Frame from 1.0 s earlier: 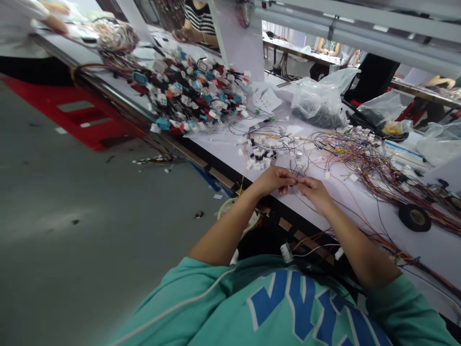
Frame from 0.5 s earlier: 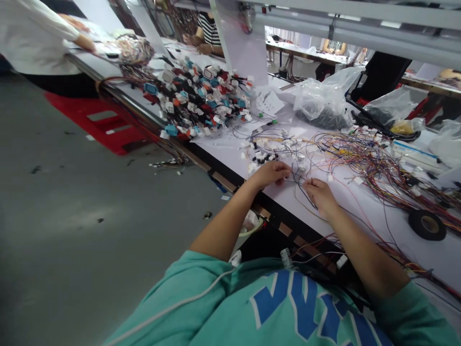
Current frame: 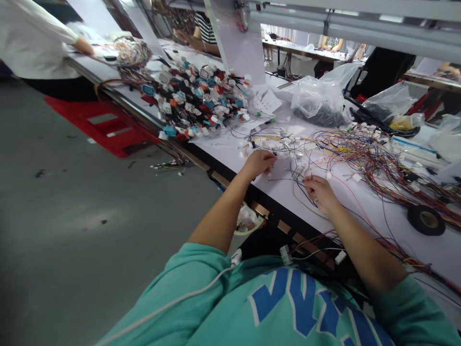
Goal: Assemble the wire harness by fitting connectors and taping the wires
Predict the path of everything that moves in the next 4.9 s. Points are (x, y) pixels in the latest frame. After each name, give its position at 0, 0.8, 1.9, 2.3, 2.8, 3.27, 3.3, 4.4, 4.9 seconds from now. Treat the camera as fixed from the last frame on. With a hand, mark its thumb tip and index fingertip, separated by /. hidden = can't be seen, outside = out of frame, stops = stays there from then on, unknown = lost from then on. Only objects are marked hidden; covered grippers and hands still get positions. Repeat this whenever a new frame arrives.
wire harness with green connector: (305, 181) (304, 180) (355, 233) (354, 241) (349, 239) (354, 207) (353, 206) (331, 210) (333, 217)
left hand: (273, 162)/(278, 161) (246, 156)/(250, 153) (305, 295)/(309, 294) (319, 313)/(311, 318) (346, 235)/(337, 244) (332, 210)/(327, 215) (330, 207)/(325, 212) (336, 209)/(330, 205) (339, 214)/(327, 209)
right hand: (305, 185)/(304, 182) (304, 182)/(304, 183) (374, 181)/(377, 195) (373, 190)/(375, 206) (380, 202)/(365, 208) (380, 193)/(369, 198) (380, 192)/(370, 197) (343, 215)/(340, 221) (343, 222)/(342, 228)

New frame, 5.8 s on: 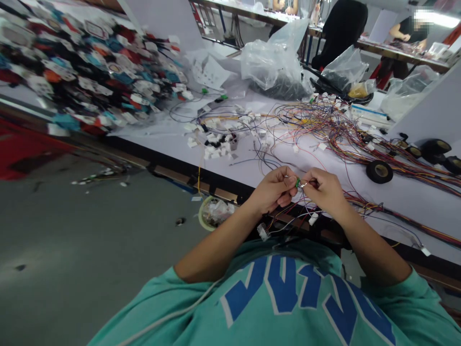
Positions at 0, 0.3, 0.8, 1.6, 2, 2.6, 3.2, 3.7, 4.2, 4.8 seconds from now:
wire harness with green connector: (299, 185) (291, 181) (297, 198) (292, 186) (313, 204) (300, 199) (296, 182) stops
left hand: (302, 180)/(293, 182) (293, 177)/(284, 180) (302, 197)/(296, 196) (297, 181)/(297, 184) (310, 204)/(309, 205) (309, 191)/(299, 199) (300, 172)/(295, 179) (298, 171)/(293, 180) (300, 172)/(294, 181) (303, 175)/(294, 184)
right hand: (304, 185)/(303, 189) (316, 169)/(302, 171) (305, 187)/(297, 166) (306, 179)/(300, 182) (320, 178)/(309, 169) (309, 181)/(299, 177) (306, 181)/(303, 188) (303, 182)/(300, 188) (305, 185)/(302, 194) (304, 183)/(303, 192)

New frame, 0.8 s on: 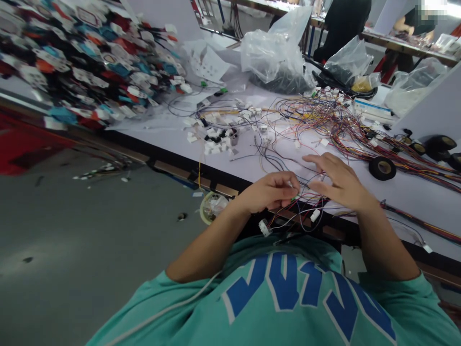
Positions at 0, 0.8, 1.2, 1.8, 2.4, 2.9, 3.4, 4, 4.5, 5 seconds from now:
wire harness with green connector: (299, 194) (294, 182) (315, 200) (301, 195) (298, 178) (298, 177) (299, 177) (300, 179) (301, 179) (296, 177)
left hand: (304, 193)/(298, 192) (300, 177)/(299, 180) (312, 200)/(311, 202) (311, 187)/(301, 195) (303, 168)/(297, 175) (301, 167)/(295, 176) (303, 167)/(296, 177) (306, 171)/(296, 180) (306, 171)/(297, 180) (298, 168)/(289, 177)
right hand: (308, 183)/(299, 161) (309, 175)/(303, 177) (323, 174)/(311, 165) (311, 177)/(301, 173) (308, 177)/(305, 184) (306, 178)/(302, 184) (307, 181)/(304, 190) (306, 179)/(305, 188) (309, 181)/(306, 189) (303, 178)/(299, 180)

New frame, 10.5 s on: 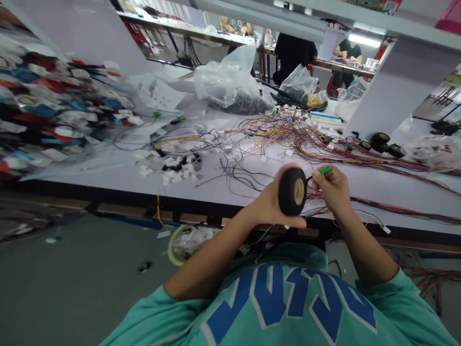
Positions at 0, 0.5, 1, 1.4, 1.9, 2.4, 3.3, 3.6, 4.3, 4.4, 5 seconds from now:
black tape roll: (293, 191) (298, 163) (297, 200) (293, 157) (286, 159) (300, 175) (284, 193) (273, 188) (274, 197) (275, 201) (300, 194)
wire harness with green connector: (313, 177) (315, 173) (317, 168) (314, 170) (321, 168) (317, 162) (277, 152) (272, 148) (275, 156) (276, 155) (281, 163)
left hand: (303, 220)/(301, 179) (308, 174)/(300, 168) (304, 217)/(305, 178) (303, 172)/(301, 168) (292, 164)/(300, 168) (306, 169)/(302, 173) (285, 158)/(284, 167) (283, 156)/(282, 164) (283, 163)/(282, 170) (284, 162)/(281, 170) (283, 169)/(281, 178)
right hand: (312, 171)/(315, 177) (307, 170)/(310, 176) (309, 165)/(315, 170) (303, 168)/(308, 171) (312, 164)/(317, 169) (303, 165)/(309, 168) (291, 175)/(281, 162) (287, 206)/(266, 208) (296, 187)/(284, 179) (294, 200)/(276, 196) (305, 202)/(293, 189)

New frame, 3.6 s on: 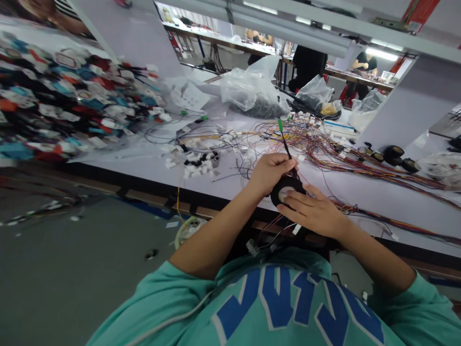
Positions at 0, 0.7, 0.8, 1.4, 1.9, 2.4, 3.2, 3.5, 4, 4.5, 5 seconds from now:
black tape roll: (287, 192) (287, 201) (288, 205) (312, 201) (292, 202) (288, 205) (298, 210) (305, 207) (308, 213) (301, 210) (320, 195)
wire harness with green connector: (289, 154) (291, 162) (292, 161) (296, 169) (298, 165) (287, 167) (290, 167) (287, 167) (299, 168) (293, 171) (300, 173)
left hand: (298, 162)/(296, 169) (299, 169)/(296, 175) (299, 169)/(295, 176) (298, 175)/(294, 183) (307, 171)/(301, 178) (296, 181)/(289, 191) (301, 180)/(299, 186) (298, 180)/(295, 185) (305, 180)/(301, 185) (304, 185)/(296, 195) (305, 190)/(303, 197)
right hand: (297, 211)/(278, 211) (308, 193)/(297, 184) (305, 206)/(288, 200) (315, 209)/(305, 195) (303, 189)/(299, 189) (300, 204)/(289, 198) (309, 198)/(297, 191) (305, 226)/(296, 220) (302, 189)/(298, 195) (304, 201)/(303, 196) (311, 205)/(308, 191)

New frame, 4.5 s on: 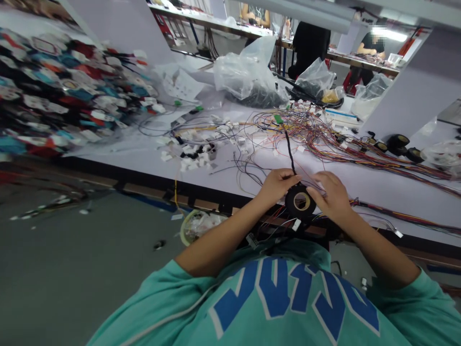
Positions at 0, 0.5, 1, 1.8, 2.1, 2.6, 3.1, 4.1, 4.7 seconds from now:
black tape roll: (300, 202) (320, 186) (299, 201) (300, 205) (301, 206) (301, 205) (317, 188) (316, 186) (301, 197)
wire harness with green connector: (292, 161) (300, 164) (300, 161) (320, 164) (313, 166) (313, 166) (317, 168) (308, 173) (318, 163)
left hand: (303, 177)/(296, 186) (304, 182)/(303, 188) (306, 176)/(303, 184) (317, 175)/(309, 181) (316, 182)/(312, 185) (315, 180)/(313, 185) (311, 186)/(312, 189) (312, 189)/(312, 191) (317, 182)/(310, 186)
right hand: (303, 192)/(302, 188) (310, 196)/(308, 183) (314, 202)/(300, 194) (310, 186)/(308, 193) (309, 189)/(311, 195) (309, 227)/(297, 221) (317, 193)/(311, 183) (318, 190)/(308, 184) (323, 193)/(313, 183)

